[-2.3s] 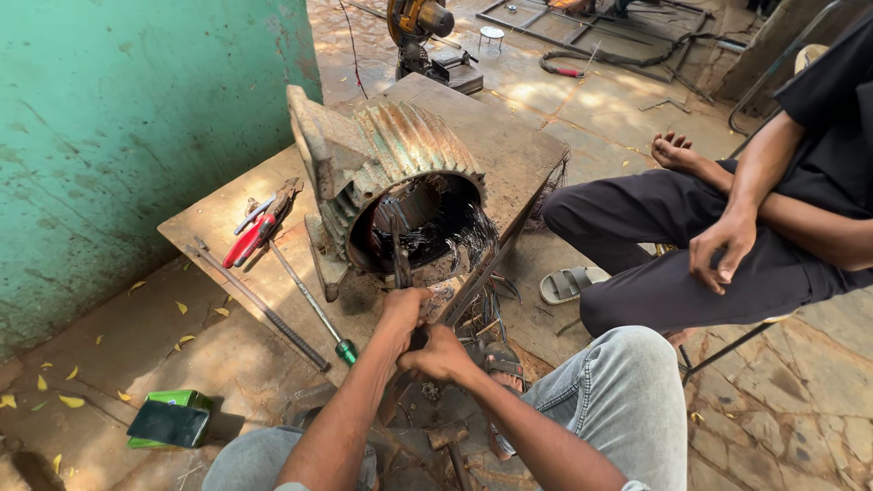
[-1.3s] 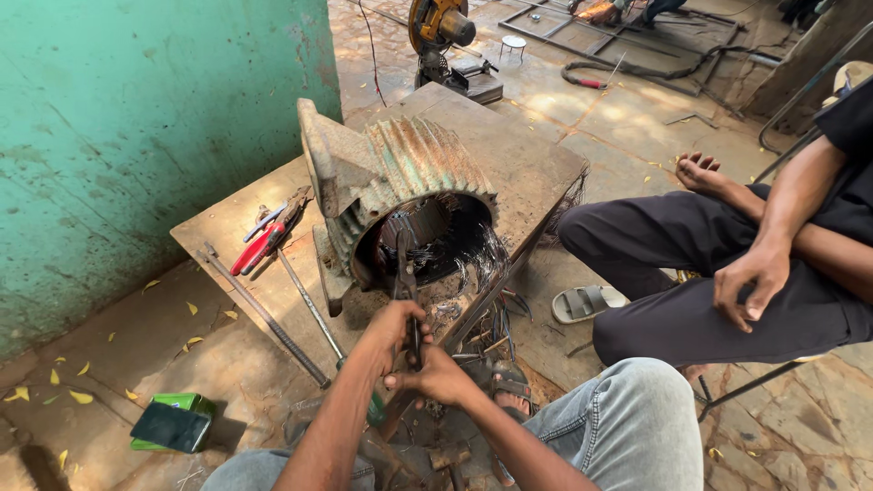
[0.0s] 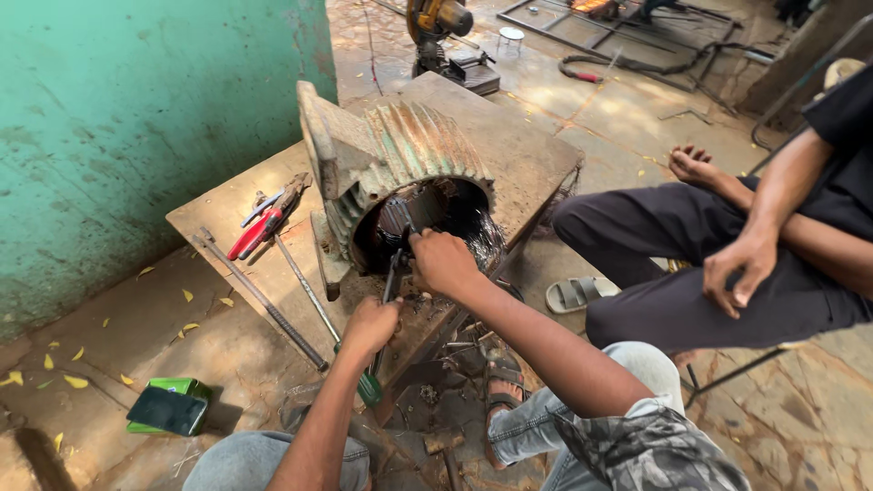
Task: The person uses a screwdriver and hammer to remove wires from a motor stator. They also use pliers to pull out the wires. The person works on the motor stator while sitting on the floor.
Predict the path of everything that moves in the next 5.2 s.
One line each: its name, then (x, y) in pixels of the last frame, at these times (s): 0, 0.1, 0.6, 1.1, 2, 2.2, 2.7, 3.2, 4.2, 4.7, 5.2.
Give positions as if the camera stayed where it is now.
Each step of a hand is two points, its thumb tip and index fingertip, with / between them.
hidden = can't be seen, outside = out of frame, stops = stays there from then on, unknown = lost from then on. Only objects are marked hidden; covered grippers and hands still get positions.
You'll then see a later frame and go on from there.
grey metal tin snips: (390, 286) (394, 286) (417, 296) (419, 342) (297, 289) (285, 288) (289, 287) (299, 286) stops
long steel rebar chisel: (262, 300) (262, 300) (262, 300) (262, 300) (262, 300) (262, 300) (262, 300) (248, 303) (214, 286) (308, 369) (334, 265)
left hand: (397, 301)/(394, 322) (393, 312)/(382, 326) (418, 324)/(417, 352) (432, 369)/(440, 389) (306, 293)/(305, 304) (300, 300)/(282, 318) (306, 303)/(288, 312) (274, 319)/(258, 331) (213, 311)/(228, 318) (206, 456)/(189, 425) (286, 283)/(272, 253)
right hand: (417, 266)/(420, 247) (418, 269)/(420, 252) (439, 284)/(437, 261) (442, 305)/(451, 281) (435, 303)/(437, 276) (440, 301)/(442, 281) (439, 319)/(432, 278) (443, 346)/(441, 314) (454, 339)/(451, 307) (459, 351)/(456, 324) (466, 348)/(467, 329)

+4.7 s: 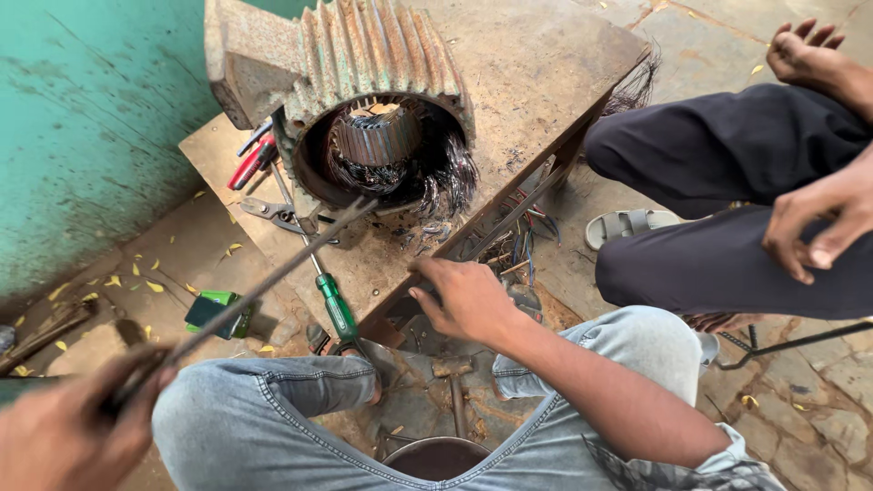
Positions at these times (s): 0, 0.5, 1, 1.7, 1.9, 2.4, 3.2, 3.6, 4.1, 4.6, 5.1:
long steel rebar chisel: (239, 307) (184, 210) (184, 169) (180, 169) (191, 188) (195, 173) (167, 197) (186, 235) (146, 366) (114, 242) (203, 258)
left hand: (162, 374)/(149, 347) (178, 226)/(174, 194) (163, 192)/(168, 183) (162, 181)/(167, 203) (151, 190)/(168, 215) (157, 184)/(189, 173) (147, 224)/(190, 195) (164, 261)/(159, 255) (105, 435)/(111, 410) (213, 239)/(229, 235) (252, 249)/(261, 253)
right hand: (414, 296)/(415, 267) (429, 293)/(436, 272) (435, 291)/(439, 272) (433, 289)/(436, 271) (434, 290)/(437, 269) (435, 291)/(438, 274) (434, 295)/(437, 280) (437, 297)/(440, 282) (440, 307)/(441, 289) (297, 172)/(294, 134) (226, 74)/(230, 9)

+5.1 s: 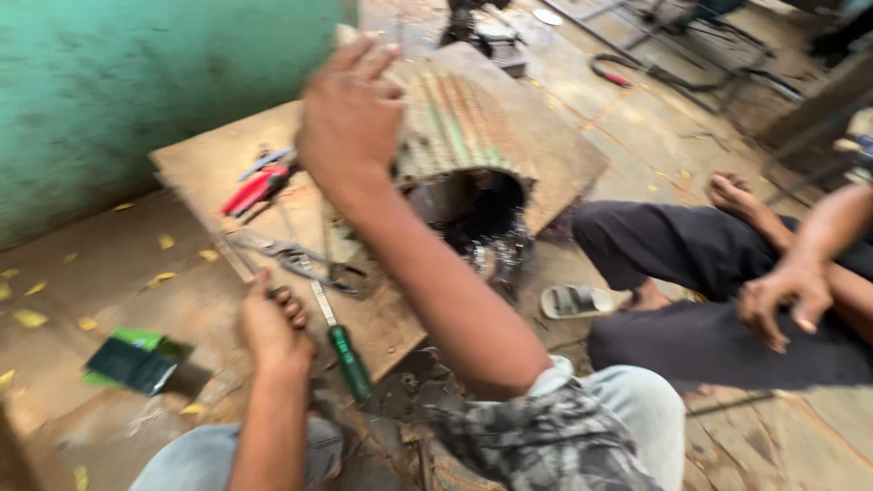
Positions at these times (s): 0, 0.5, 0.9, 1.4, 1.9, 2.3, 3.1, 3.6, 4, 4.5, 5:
ribbed metal motor stator housing: (434, 157) (439, 162) (436, 179) (477, 172) (468, 166) (471, 169) (475, 153) stops
long steel rebar chisel: (256, 282) (233, 292) (249, 287) (276, 289) (269, 284) (266, 277) (263, 264) (275, 271) (268, 280) stops
long green-handled screwdriver: (325, 307) (325, 307) (325, 307) (325, 307) (325, 307) (325, 307) (325, 307) (325, 307) (325, 307) (325, 307) (345, 307)
left hand: (263, 272)/(271, 278) (236, 290)/(251, 287) (259, 292)/(269, 282) (296, 304)/(297, 308) (305, 310)/(268, 286) (305, 305)/(262, 290) (300, 291)/(267, 268) (318, 294)/(278, 281) (365, 338)/(340, 338) (357, 343)/(320, 316) (375, 333)/(337, 337)
right hand: (337, 93)/(373, 38) (349, 92)/(344, 93) (412, 109)/(390, 68) (531, 139)/(546, 92) (556, 130)/(549, 88) (588, 159)/(551, 88) (568, 81)/(566, 96) (552, 54)/(532, 76) (519, 74)/(524, 88) (528, 79)/(527, 93) (529, 73)/(529, 89)

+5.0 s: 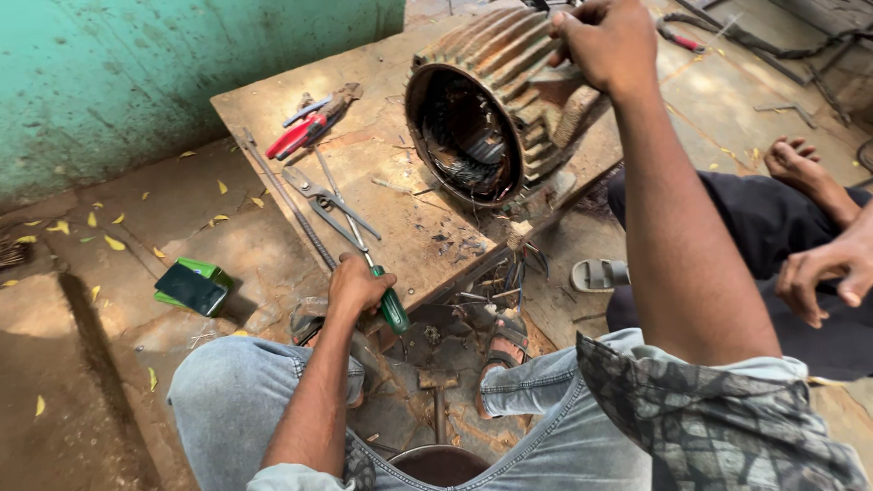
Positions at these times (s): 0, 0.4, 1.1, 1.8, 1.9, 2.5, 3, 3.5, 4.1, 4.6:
long green-handled screwdriver: (364, 248) (368, 250) (404, 265) (397, 278) (383, 288) (404, 273) (386, 278) (382, 272) (375, 272) (380, 265)
left hand: (391, 277)/(357, 278) (399, 281)/(372, 287) (422, 285)/(438, 293) (412, 289)/(418, 294) (401, 297)/(402, 294) (424, 276)/(427, 283) (417, 292)/(411, 279) (401, 271)/(407, 278) (415, 286)/(406, 283) (418, 286)/(407, 267)
right hand: (558, 17)/(558, 34) (557, 21)/(556, 35) (562, 23)/(562, 32) (564, 25)/(564, 38) (564, 24)/(565, 37) (562, 25)/(562, 41) (560, 26)/(561, 44) (556, 29)/(557, 43) (557, 13)/(563, 24) (564, 68)/(621, 47)

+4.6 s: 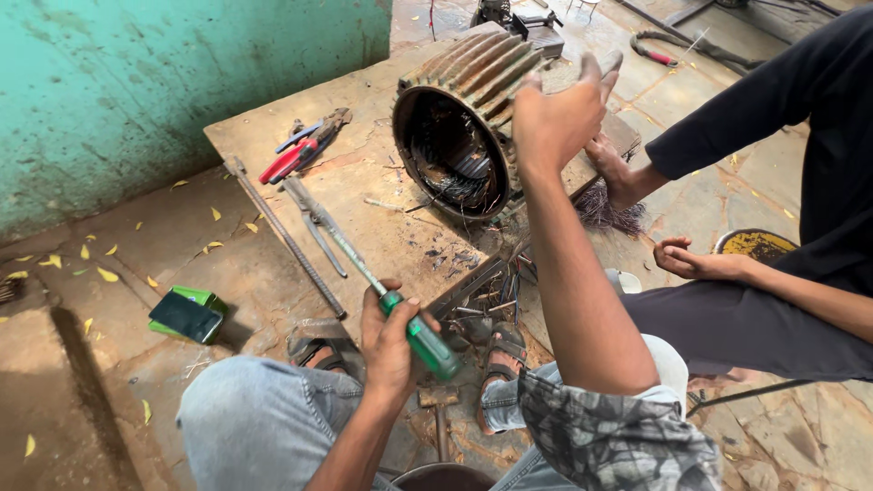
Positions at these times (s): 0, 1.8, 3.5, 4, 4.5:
ribbed metal motor stator housing: (475, 125) (489, 132) hidden (502, 109) (483, 116)
long green-handled screwdriver: (372, 282) (376, 289) (335, 240) (339, 258) (362, 291)
left hand: (412, 300)/(399, 283) (364, 363)/(349, 317) (294, 304)/(286, 276) (315, 315)/(302, 286) (347, 363)/(329, 335)
right hand: (537, 81)/(589, 58) (593, 69)/(591, 82) unknown

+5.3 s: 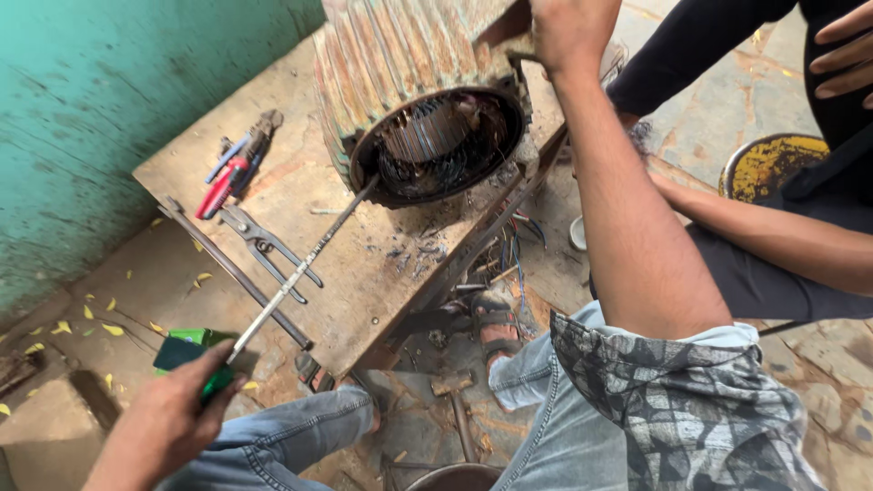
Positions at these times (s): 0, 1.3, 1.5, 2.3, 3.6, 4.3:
ribbed metal motor stator housing: (423, 93) (423, 100) (418, 96) (427, 97) (429, 110) (427, 107)
long green-handled screwdriver: (277, 300) (285, 300) (279, 301) (292, 301) (419, 353) (412, 339)
left hand: (242, 385)/(231, 344) (268, 386)/(249, 358) (254, 387)/(233, 353) (279, 355)/(262, 328) (420, 409)/(429, 414) (416, 369)/(421, 368)
right hand: outside/(552, 6) outside outside outside/(563, 2) outside outside

